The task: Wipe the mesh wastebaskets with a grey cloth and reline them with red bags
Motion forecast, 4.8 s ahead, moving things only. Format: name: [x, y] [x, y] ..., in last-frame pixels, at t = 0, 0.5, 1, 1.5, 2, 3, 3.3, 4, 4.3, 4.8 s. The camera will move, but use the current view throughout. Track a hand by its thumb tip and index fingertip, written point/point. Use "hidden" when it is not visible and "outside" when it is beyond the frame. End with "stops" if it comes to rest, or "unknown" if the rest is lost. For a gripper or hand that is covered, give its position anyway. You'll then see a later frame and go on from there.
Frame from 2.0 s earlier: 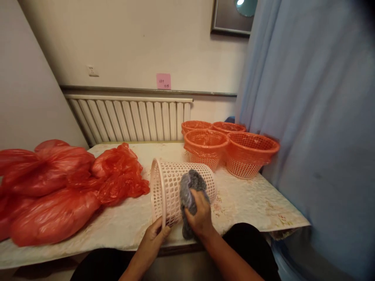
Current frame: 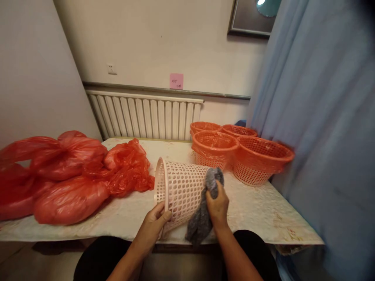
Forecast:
pink mesh wastebasket: [184, 194] [186, 186] [185, 188] [184, 187] [188, 185] [183, 185] [179, 186] stops
grey cloth: [206, 205] [178, 203] [208, 203] [205, 204] [179, 204] [207, 206] [193, 198] [189, 198] [202, 204] [186, 199]
left hand: [172, 209]/[176, 201] [168, 197]/[173, 192] [171, 211]/[176, 207] [171, 214]/[174, 208] [170, 212]/[176, 207] [168, 215]/[172, 208] [172, 212]/[177, 204] [172, 213]/[178, 207] [178, 222]/[181, 212] [179, 226]/[182, 213]
right hand: [210, 189]/[215, 179] [169, 226]/[171, 205] [211, 189]/[216, 180] [210, 190]/[214, 181] [174, 221]/[174, 204] [212, 189]/[216, 181] [188, 207]/[190, 191] [185, 212]/[186, 195] [205, 192]/[208, 181] [186, 213]/[186, 195]

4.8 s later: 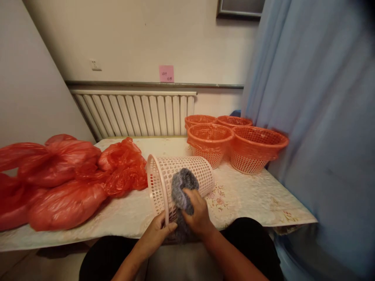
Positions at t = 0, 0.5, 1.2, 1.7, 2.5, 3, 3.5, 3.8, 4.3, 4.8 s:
pink mesh wastebasket: [178, 183] [177, 183] [173, 185] [170, 189] [165, 195] [160, 188] [175, 186] [176, 186] [173, 182] [175, 178]
grey cloth: [183, 194] [180, 194] [200, 208] [195, 183] [210, 213] [208, 224] [205, 216] [196, 202] [190, 191] [182, 192]
left hand: [177, 221]/[180, 208] [174, 220]/[177, 209] [155, 207]/[156, 206] unknown
right hand: [184, 207]/[183, 190] [181, 211]/[180, 193] [214, 183]/[214, 179] [201, 195]/[197, 182] [206, 180]/[203, 179] [204, 187]/[202, 187] [214, 189]/[214, 184] [195, 197]/[198, 186] [190, 184]/[189, 173] [181, 198]/[181, 184]

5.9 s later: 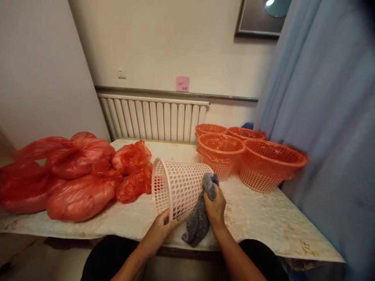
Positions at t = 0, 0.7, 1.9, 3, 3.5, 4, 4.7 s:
pink mesh wastebasket: [180, 189] [181, 189] [174, 189] [173, 201] [176, 199] [176, 199] [179, 198]
grey cloth: [201, 209] [196, 213] [185, 213] [210, 207] [228, 187] [176, 182] [208, 207]
left hand: [179, 220]/[183, 210] [178, 220]/[182, 210] [180, 222]/[185, 210] [158, 170]/[155, 171] [162, 186]/[162, 188] [167, 185]/[172, 184] [168, 188]/[172, 191]
right hand: [206, 192]/[209, 184] [200, 197]/[203, 187] [186, 214]/[187, 199] [211, 190]/[213, 183] [225, 187]/[232, 176] [180, 180]/[177, 176] [216, 191]/[218, 185]

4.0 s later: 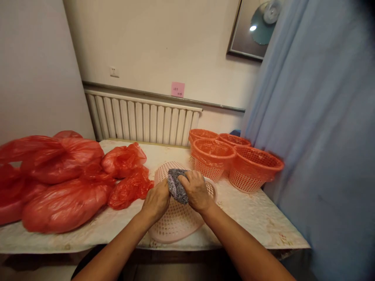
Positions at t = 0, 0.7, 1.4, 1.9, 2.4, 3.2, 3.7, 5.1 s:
pink mesh wastebasket: [178, 201] [181, 201] [181, 203] [177, 208] [177, 210] [175, 207] [178, 206] [178, 205]
grey cloth: [179, 185] [206, 208] [205, 184] [189, 192] [200, 233] [185, 188] [207, 202] [204, 220]
left hand: [169, 188]/[174, 187] [170, 191]/[173, 193] [159, 210]/[153, 199] [163, 206]/[174, 188] [155, 212]/[165, 194] [161, 206]/[166, 190] [158, 210]/[165, 192] [158, 205]/[165, 190]
right hand: [182, 182]/[179, 179] [213, 192]/[214, 187] [205, 183]/[204, 180] [193, 189]/[190, 185] [209, 210]/[209, 204] [191, 185]/[188, 182] [210, 191]/[210, 189] [210, 200]/[213, 194]

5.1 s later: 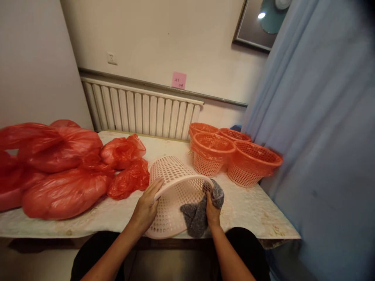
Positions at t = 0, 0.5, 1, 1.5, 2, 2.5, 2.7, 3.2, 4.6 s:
pink mesh wastebasket: [177, 197] [176, 192] [173, 195] [174, 197] [171, 195] [167, 195] [177, 187] [186, 190] [191, 185]
grey cloth: [202, 211] [206, 185] [200, 190] [201, 222] [201, 215] [195, 232] [215, 229] [207, 192] [177, 188]
left hand: [157, 196]/[164, 182] [154, 198]/[152, 185] [158, 191]/[165, 179] [151, 192]/[154, 180] [162, 215]/[160, 223] [183, 189]/[184, 196] [180, 194]/[183, 194] [178, 203]/[181, 197] [172, 207]/[176, 203]
right hand: [208, 193]/[211, 187] [204, 180]/[205, 178] [203, 181]/[202, 180] [206, 199]/[209, 194] [203, 203]/[204, 200] [197, 226]/[193, 216] [224, 207]/[226, 200] [205, 192]/[206, 180] [180, 190]/[173, 179]

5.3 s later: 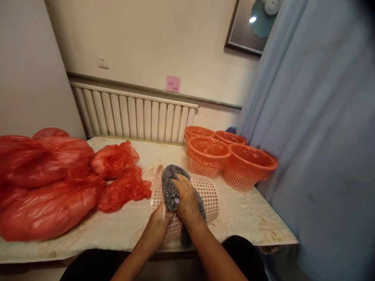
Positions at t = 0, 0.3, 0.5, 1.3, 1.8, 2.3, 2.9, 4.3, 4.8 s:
pink mesh wastebasket: [185, 200] [182, 201] [182, 202] [183, 198] [183, 197] [184, 200] [180, 204] [176, 195] [181, 197]
grey cloth: [176, 192] [197, 201] [210, 206] [170, 220] [164, 205] [166, 199] [213, 214] [190, 221] [165, 216]
left hand: [173, 209]/[175, 198] [173, 211]/[174, 204] [172, 214]/[173, 209] [169, 224]/[174, 214] [164, 226]/[171, 227] [168, 222]/[172, 213] [168, 220]/[170, 213] [168, 211]/[169, 200] [167, 223]/[172, 217]

